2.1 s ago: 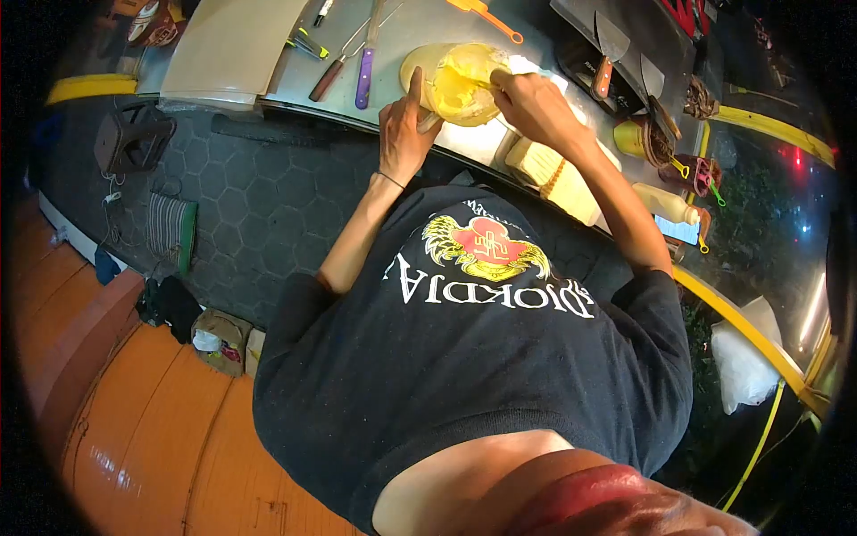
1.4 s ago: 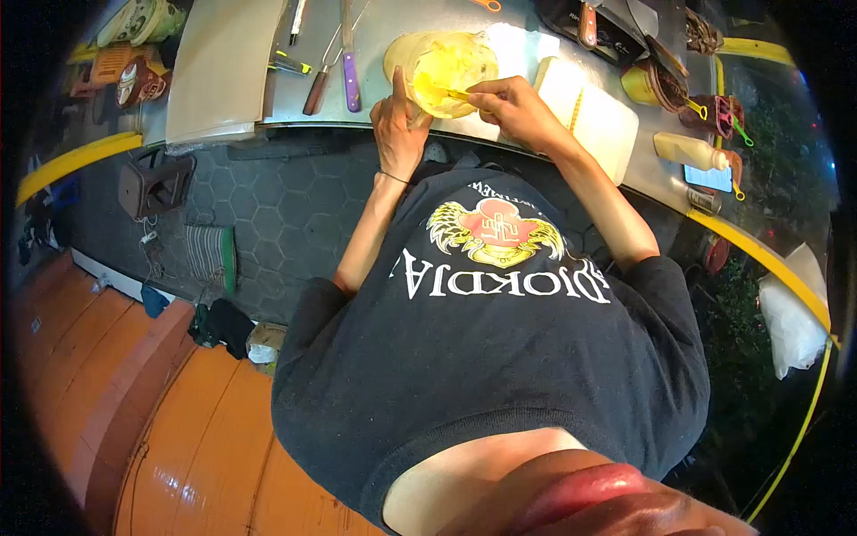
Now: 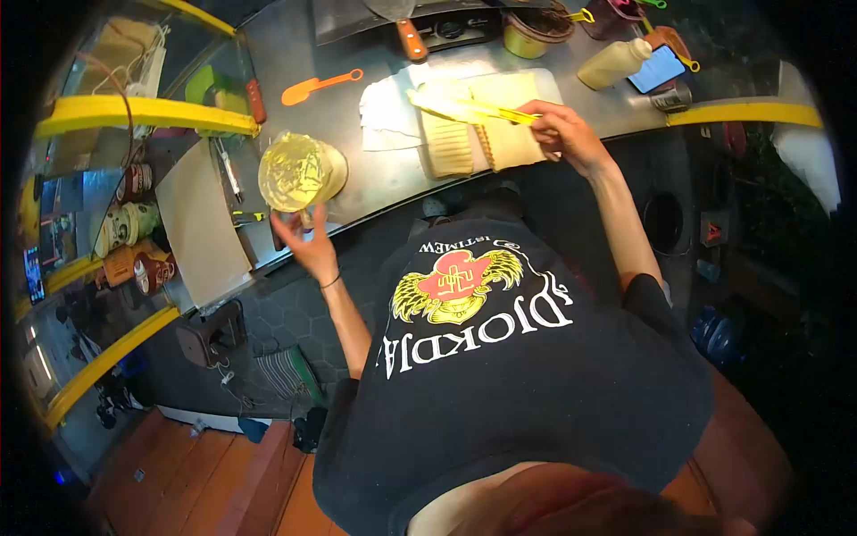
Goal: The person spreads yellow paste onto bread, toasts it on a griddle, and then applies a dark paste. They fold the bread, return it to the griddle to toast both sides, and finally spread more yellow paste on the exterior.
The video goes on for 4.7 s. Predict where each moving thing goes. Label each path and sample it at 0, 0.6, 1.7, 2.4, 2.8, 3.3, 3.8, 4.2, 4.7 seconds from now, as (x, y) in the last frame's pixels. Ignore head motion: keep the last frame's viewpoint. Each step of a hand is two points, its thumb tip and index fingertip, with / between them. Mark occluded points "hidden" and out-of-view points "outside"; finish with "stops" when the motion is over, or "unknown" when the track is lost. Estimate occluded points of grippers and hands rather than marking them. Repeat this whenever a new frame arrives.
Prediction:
yellow spatula: (482, 110) (552, 129) (547, 120) (547, 146) (552, 130) (552, 149) (553, 145) (552, 149) (517, 102)
ridged bread loaf: (509, 123) (528, 121) (536, 123) (535, 122) (534, 123) (532, 124) (534, 127) (527, 125) (524, 130)
left hand: (314, 207)/(280, 206) (523, 172)/(490, 155) (537, 165)/(484, 143) (536, 164)/(483, 142) (531, 166)/(478, 144) (531, 166)/(476, 147) (532, 166)/(477, 146) (510, 165)/(476, 153) (503, 164)/(482, 157)
right hand: (531, 121)/(515, 116) (595, 147)/(582, 134) (589, 122)/(576, 114) (588, 134)/(573, 132) (594, 122)/(582, 115) (594, 144)/(581, 136) (599, 145)/(588, 137) (593, 141)/(580, 134) (556, 103)/(543, 94)

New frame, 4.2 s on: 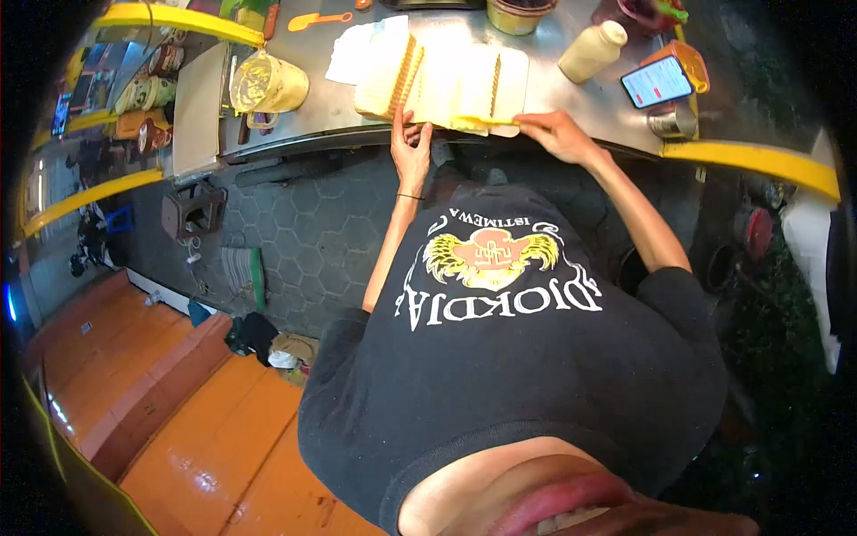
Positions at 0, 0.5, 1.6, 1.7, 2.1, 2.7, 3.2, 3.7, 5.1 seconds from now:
yellow spatula: (491, 123) (471, 70) (472, 70) (461, 114) (465, 118) (475, 97) (265, 69) (253, 91) (253, 91)
ridged bread loaf: (455, 87) (456, 92) (457, 94) (459, 93) (458, 94) (456, 94) (462, 69) (476, 96) outside
left hand: (430, 121)/(402, 103) (424, 120)/(414, 111) (416, 119)/(419, 112) (415, 121)/(418, 113) (414, 121)/(418, 114) (409, 122)/(409, 114) (441, 100)/(422, 78) (439, 80)/(438, 76) outside
right hand: (523, 120)/(515, 111) (495, 72)/(486, 63) (494, 71)/(485, 62) (492, 111)/(479, 102) (500, 122)/(486, 113) (494, 101)/(485, 92) (264, 58)/(266, 60) (518, 101)/(519, 99) (571, 213)/(565, 181)

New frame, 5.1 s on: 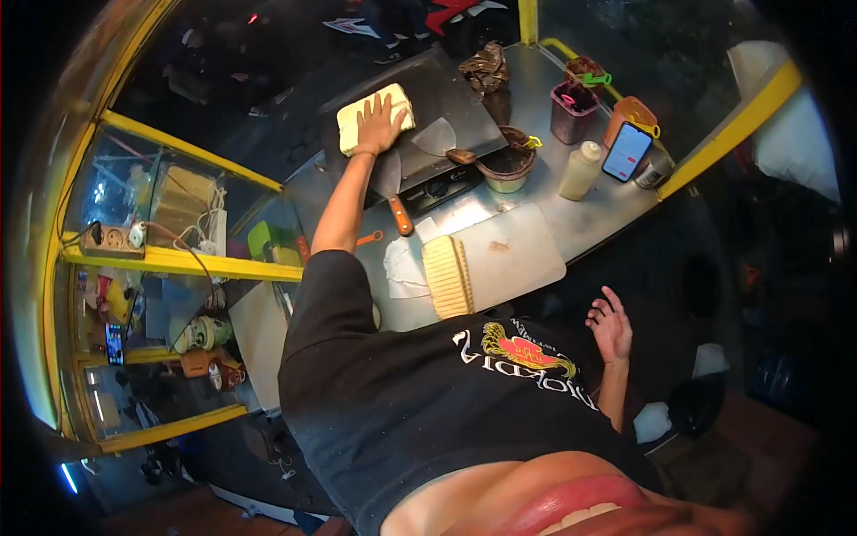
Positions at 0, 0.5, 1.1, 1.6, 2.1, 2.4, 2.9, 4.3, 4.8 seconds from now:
ridged bread loaf: (374, 118) (392, 121) stops
ridged bread loaf: (447, 276) (447, 276) (451, 273) (464, 262) (478, 259) (464, 260) (463, 250) (468, 263) (468, 263)
yellow spatula coated in dark paste: (522, 146) (522, 146) (522, 146) (522, 146) (522, 146) (522, 146) (525, 144) (530, 181) (522, 178)
left hand: (396, 100)/(386, 88) (429, 142)/(443, 143) (453, 268)/(431, 252) (460, 259)/(441, 243) (492, 256)/(459, 231) (457, 257)/(437, 230) (481, 249)/(452, 222) (489, 216)/(476, 198) (478, 178)/(487, 168)
right hand: (625, 303)/(608, 284) (582, 267)/(577, 265) (562, 246)/(561, 241) (624, 133)/(616, 125) (634, 179)/(635, 146) (600, 147)/(597, 128) (533, 140)/(537, 140) (552, 185)/(544, 193) (530, 173)/(535, 184)

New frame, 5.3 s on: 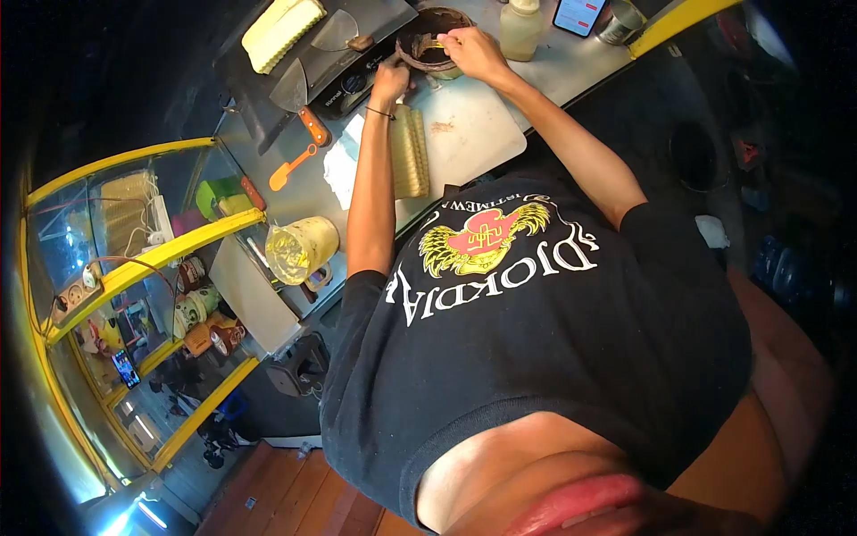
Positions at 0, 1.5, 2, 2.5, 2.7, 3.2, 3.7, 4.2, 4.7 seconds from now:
ridged bread loaf: (407, 153) (405, 147) (384, 162) stops
yellow spatula coated in dark paste: (437, 44) (462, 56) (407, 131) (409, 169) (392, 133) (392, 122) (397, 124) (401, 127) (404, 161)
left hand: (404, 62)/(417, 53) (409, 125)/(378, 104) (339, 164)/(355, 146) (338, 161)/(356, 143) (339, 168)/(352, 145) (343, 168)/(348, 145) (343, 171)/(349, 147) (344, 170)/(351, 148) (344, 171)/(357, 151)
right hand: (439, 34)/(450, 44) (494, 56)/(501, 75) (430, 128)/(440, 132) (439, 161)/(438, 159) (417, 132)/(407, 127) (412, 125)/(409, 124) (423, 127)/(415, 123) (423, 134)/(416, 131) (433, 167)/(422, 161)

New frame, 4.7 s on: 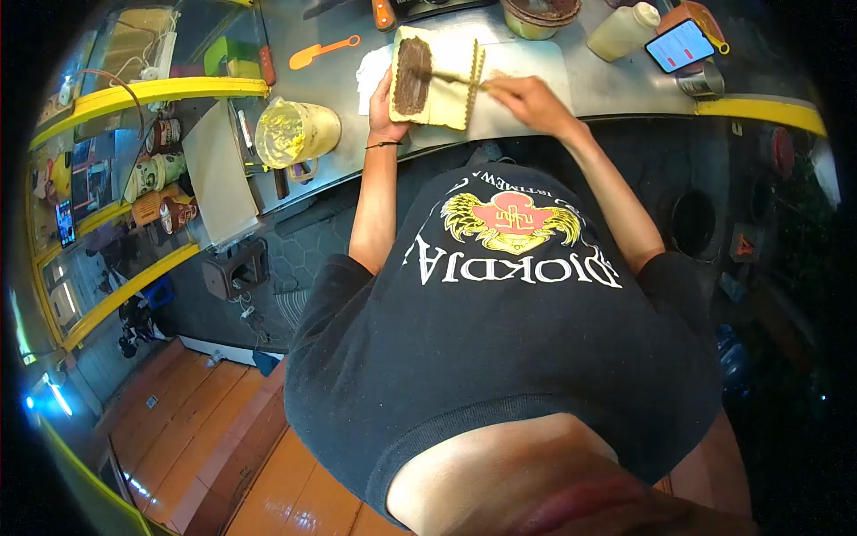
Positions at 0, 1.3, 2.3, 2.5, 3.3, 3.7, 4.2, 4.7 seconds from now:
yellow spatula coated in dark paste: (462, 82) (458, 105) (481, 64) (496, 44) (495, 47) (462, 91) (461, 98) (473, 55)
left hand: (386, 69)/(409, 55) (390, 70)/(413, 60) (427, 48)/(428, 28) (426, 48)/(423, 26) (404, 55)/(418, 38) (389, 58)/(412, 46) (387, 68)/(407, 57) (387, 70)/(409, 59)
right hand: (489, 100)/(478, 91) (493, 105)/(484, 95) (489, 69)/(475, 68) (507, 58)/(490, 56) (507, 58)/(492, 56) (494, 90)/(485, 79) (494, 97)/(484, 89) (499, 68)/(489, 63)

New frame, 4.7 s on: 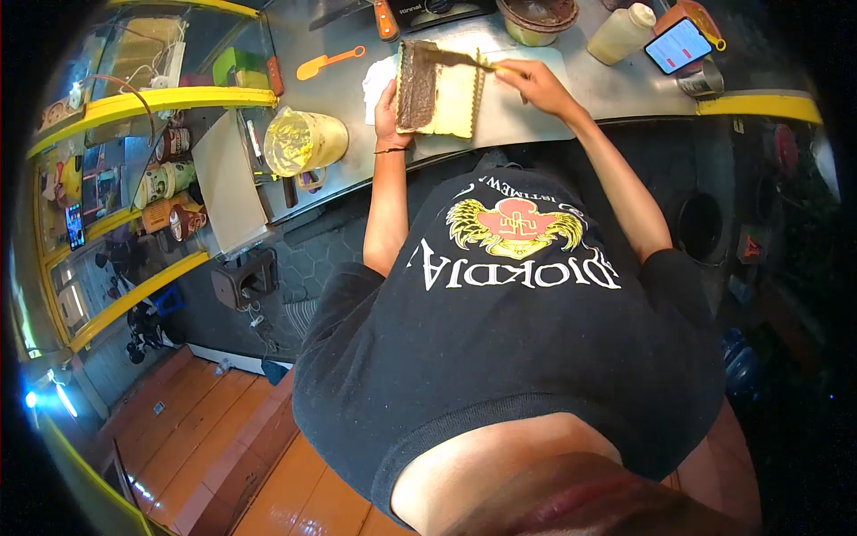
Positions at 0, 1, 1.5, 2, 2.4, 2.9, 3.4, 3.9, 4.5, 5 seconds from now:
yellow spatula coated in dark paste: (474, 63) (486, 90) (487, 68) (482, 131) (483, 93) (483, 101) (486, 86) (550, 64) (511, 61) (536, 66)
left hand: (392, 80)/(412, 68) (421, 67)/(419, 50) (394, 80)/(414, 70) (398, 82)/(416, 70) (397, 82)/(414, 67) (401, 78)/(415, 61) (399, 80)/(410, 60) unknown
right hand: (500, 75)/(490, 71) (500, 96)/(487, 98) (517, 86)/(508, 78) (513, 127)/(504, 118) (515, 96)/(511, 95) (519, 101)/(509, 97) (518, 89)/(517, 92) (568, 74)/(560, 81) (534, 77)/(537, 75) (560, 79)/(559, 83)

